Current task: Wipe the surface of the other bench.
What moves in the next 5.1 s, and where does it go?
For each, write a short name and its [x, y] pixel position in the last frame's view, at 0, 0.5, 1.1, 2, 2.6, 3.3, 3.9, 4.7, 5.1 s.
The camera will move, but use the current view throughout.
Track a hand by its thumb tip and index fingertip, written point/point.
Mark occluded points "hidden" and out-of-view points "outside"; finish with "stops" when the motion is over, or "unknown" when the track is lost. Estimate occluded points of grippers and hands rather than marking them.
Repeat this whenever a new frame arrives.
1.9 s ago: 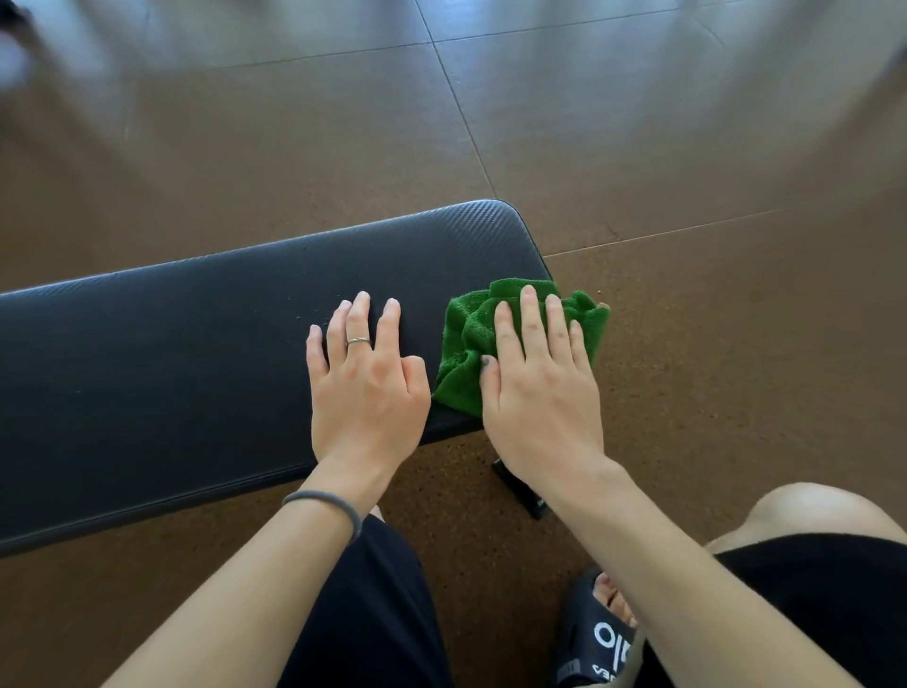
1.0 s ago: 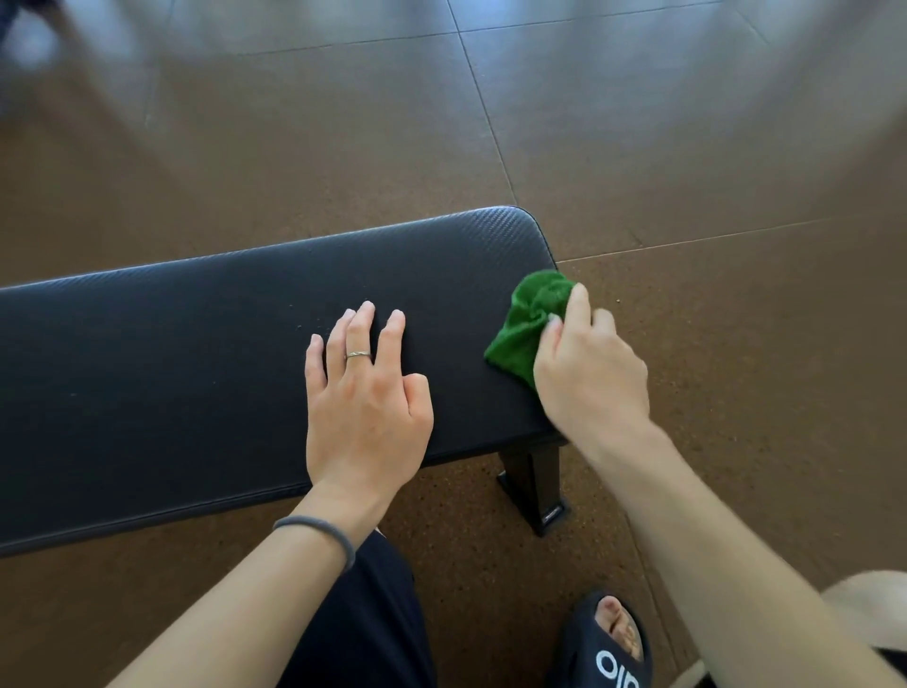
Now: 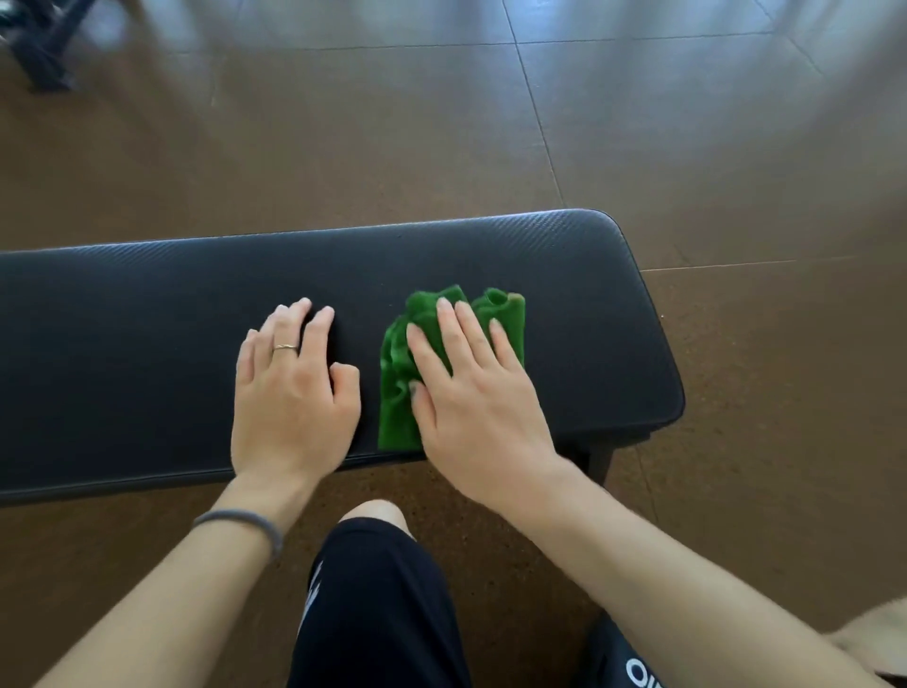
green towel: [442, 355] [432, 363] [486, 369] [348, 263] [482, 282] [383, 344] [267, 374] [347, 402] [189, 306]
left hand: [330, 362]/[317, 315] [320, 366]/[315, 313] [318, 365]/[316, 312] [305, 366]/[298, 322] [311, 365]/[311, 338] [223, 365]/[231, 347] [152, 365]/[177, 352] [105, 360]/[142, 351] [84, 374]/[113, 355]
right hand: [426, 383]/[428, 330] [427, 395]/[424, 345] [494, 389]/[494, 342] [329, 282]/[319, 247] [461, 326]/[467, 282] [366, 351]/[353, 307] [237, 406]/[234, 356] [352, 456]/[321, 401] [169, 326]/[150, 295]

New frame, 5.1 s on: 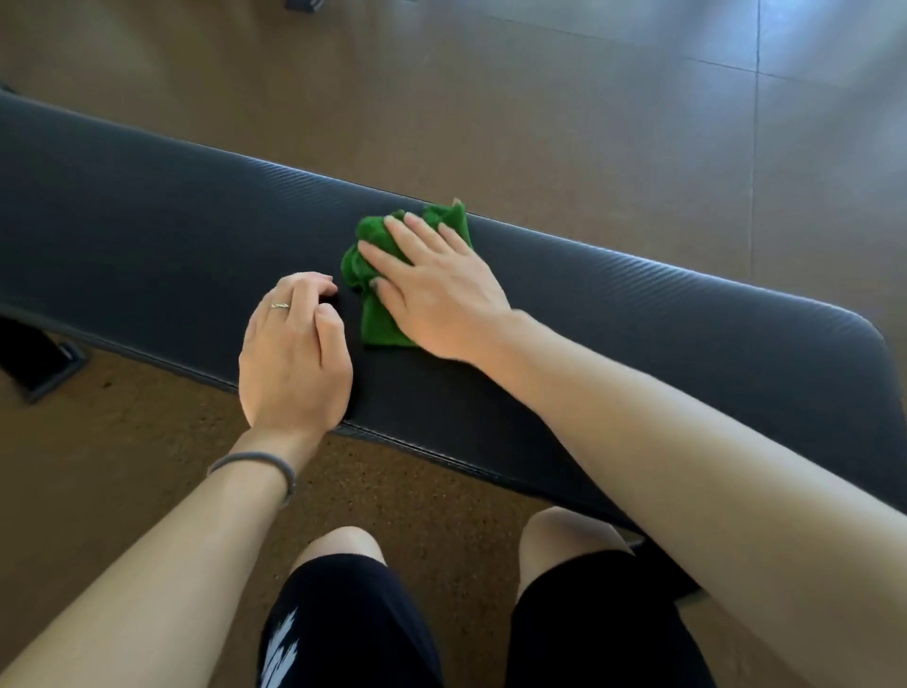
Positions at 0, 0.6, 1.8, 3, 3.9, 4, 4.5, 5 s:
green towel: [400, 267] [470, 238] [291, 273] [313, 280] [292, 327] [285, 329] [211, 317] [169, 303]
left hand: [312, 304]/[330, 291] [328, 306]/[331, 298] [197, 273]/[215, 272] [171, 269]/[196, 271] [165, 266]/[191, 272] [163, 263]/[192, 270] [75, 246]/[107, 238] [59, 243]/[101, 238]
right hand: [382, 281]/[370, 244] [453, 238]/[448, 204] [254, 285]/[270, 242] [280, 285]/[299, 240] [256, 341]/[284, 295] [249, 342]/[274, 294] [173, 333]/[195, 285] [126, 331]/[148, 282]

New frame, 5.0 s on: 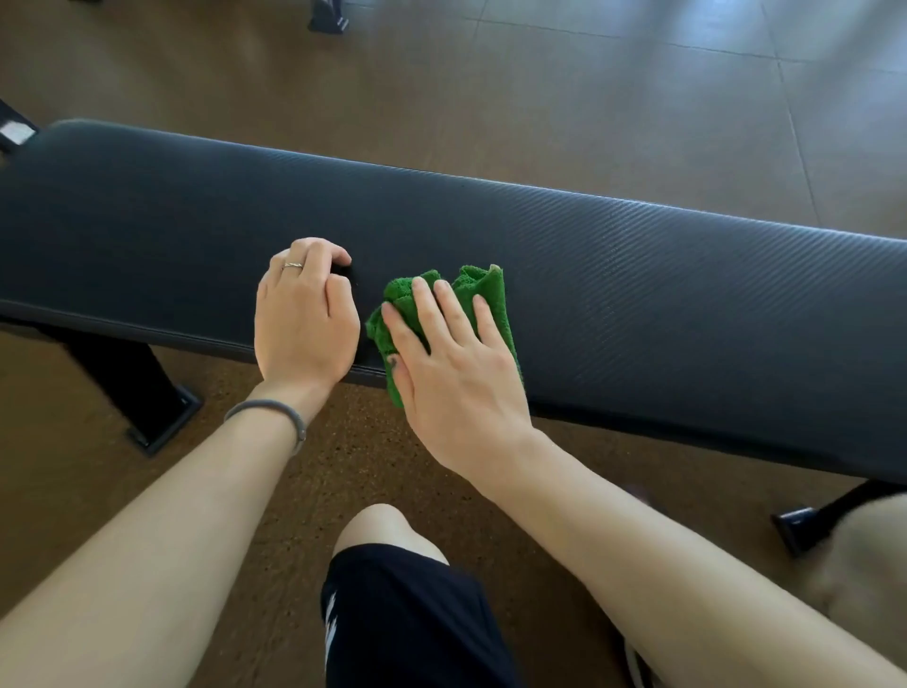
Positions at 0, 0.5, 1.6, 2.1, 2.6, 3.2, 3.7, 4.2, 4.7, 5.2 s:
green towel: [439, 326] [404, 208] [410, 192] [301, 221] [229, 271] [235, 282] [259, 246] [301, 175] [257, 164] [196, 175]
left hand: [326, 277]/[345, 268] [319, 278]/[330, 259] [319, 280]/[330, 265] [207, 277]/[211, 260] [156, 281]/[164, 259] [159, 280]/[164, 257] stops
right hand: [408, 358]/[407, 307] [404, 205]/[395, 177] [386, 203]/[378, 168] [275, 240]/[269, 198] [189, 293]/[182, 245] [222, 339]/[204, 274] [263, 257]/[256, 217] [267, 181]/[279, 141] [232, 171]/[241, 139] [168, 187]/[159, 156]

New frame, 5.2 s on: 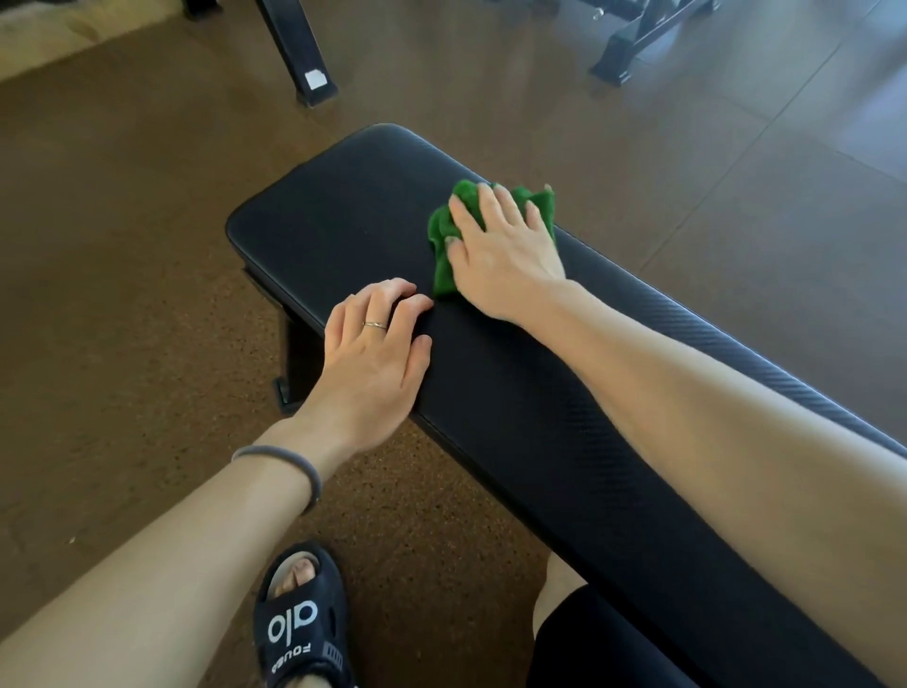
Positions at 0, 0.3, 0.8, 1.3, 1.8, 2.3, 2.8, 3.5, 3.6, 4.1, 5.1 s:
green towel: [485, 231] [399, 208] [497, 217] [443, 195] [367, 269] [330, 284] [325, 290] [438, 181] [465, 202] [356, 241] [404, 292]
left hand: [419, 333]/[423, 305] [419, 334]/[424, 308] [418, 335]/[424, 309] [420, 340]/[421, 308] [227, 266]/[221, 253] [238, 279]/[256, 255] [206, 273]/[246, 252] [249, 255]/[253, 251] [248, 257]/[252, 251] [245, 254]/[248, 253] [263, 291]/[265, 285]
right hand: [458, 237]/[460, 198] [390, 220]/[375, 189] [495, 211]/[491, 178] [409, 192]/[409, 157] [354, 287]/[328, 250] [307, 317]/[272, 269] [322, 328]/[286, 283] [444, 175]/[450, 148] [466, 196]/[472, 161] [340, 262]/[336, 224] [390, 317]/[392, 285]

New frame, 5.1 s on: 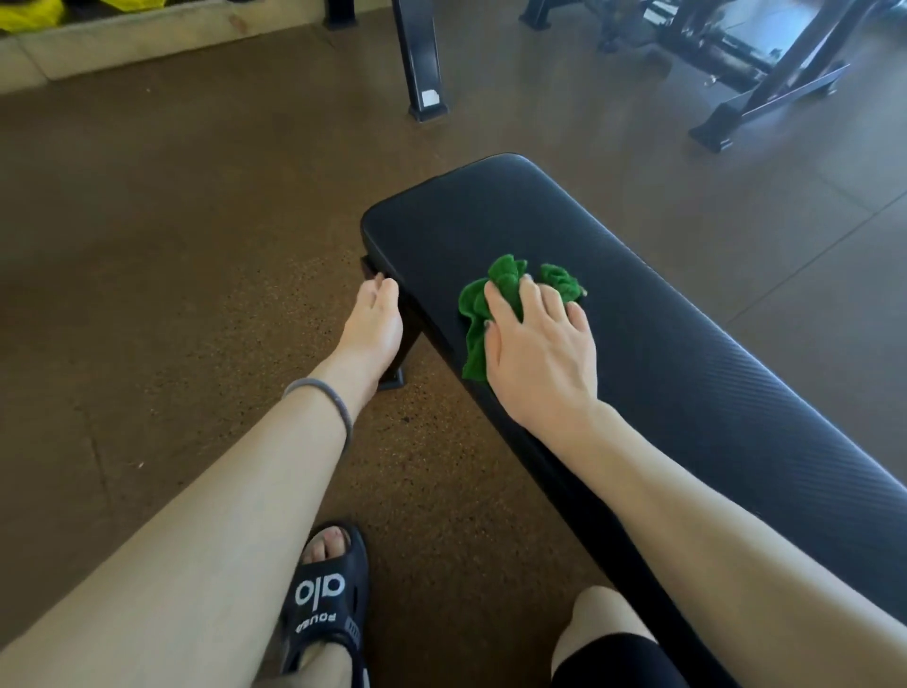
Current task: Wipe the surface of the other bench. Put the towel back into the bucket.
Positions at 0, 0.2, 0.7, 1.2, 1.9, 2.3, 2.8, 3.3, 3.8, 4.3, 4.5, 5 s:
green towel: [510, 308] [469, 323] [132, 104] hidden hidden hidden hidden hidden hidden hidden hidden hidden
left hand: [387, 280]/[382, 275] [384, 296]/[382, 284] [103, 62]/[96, 62] unknown
right hand: [495, 327]/[498, 299] [475, 297]/[466, 291] outside/[81, 60] unknown

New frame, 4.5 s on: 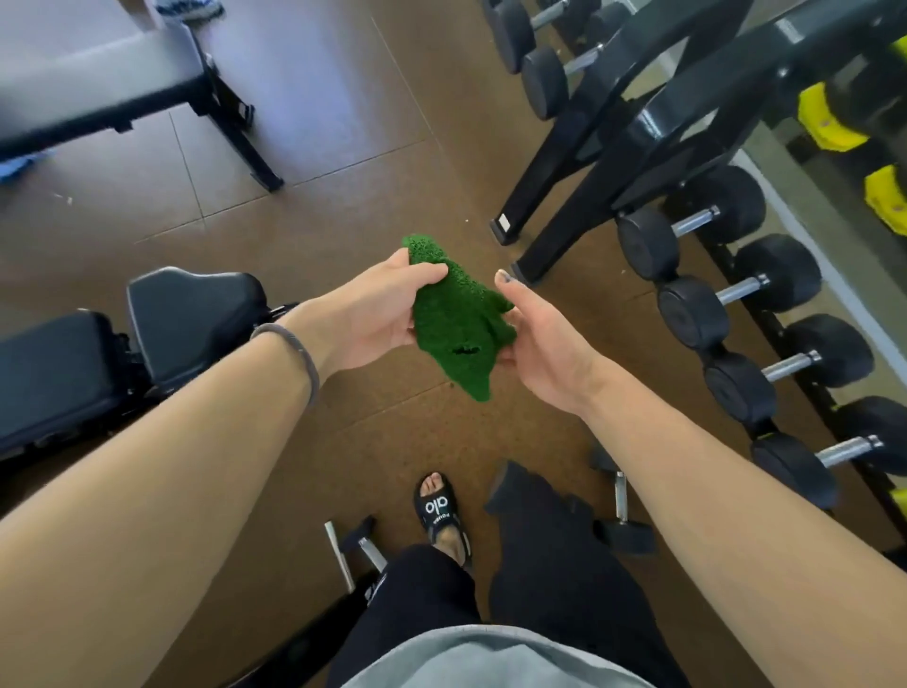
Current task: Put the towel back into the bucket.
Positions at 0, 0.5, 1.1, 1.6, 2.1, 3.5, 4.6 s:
green towel: [458, 321] [425, 201] [375, 8] outside outside outside outside
left hand: [445, 269]/[451, 267] [420, 166]/[399, 172] [344, 1]/outside outside outside outside outside
right hand: [495, 276]/[458, 297] [440, 176]/[458, 155] outside outside outside outside outside

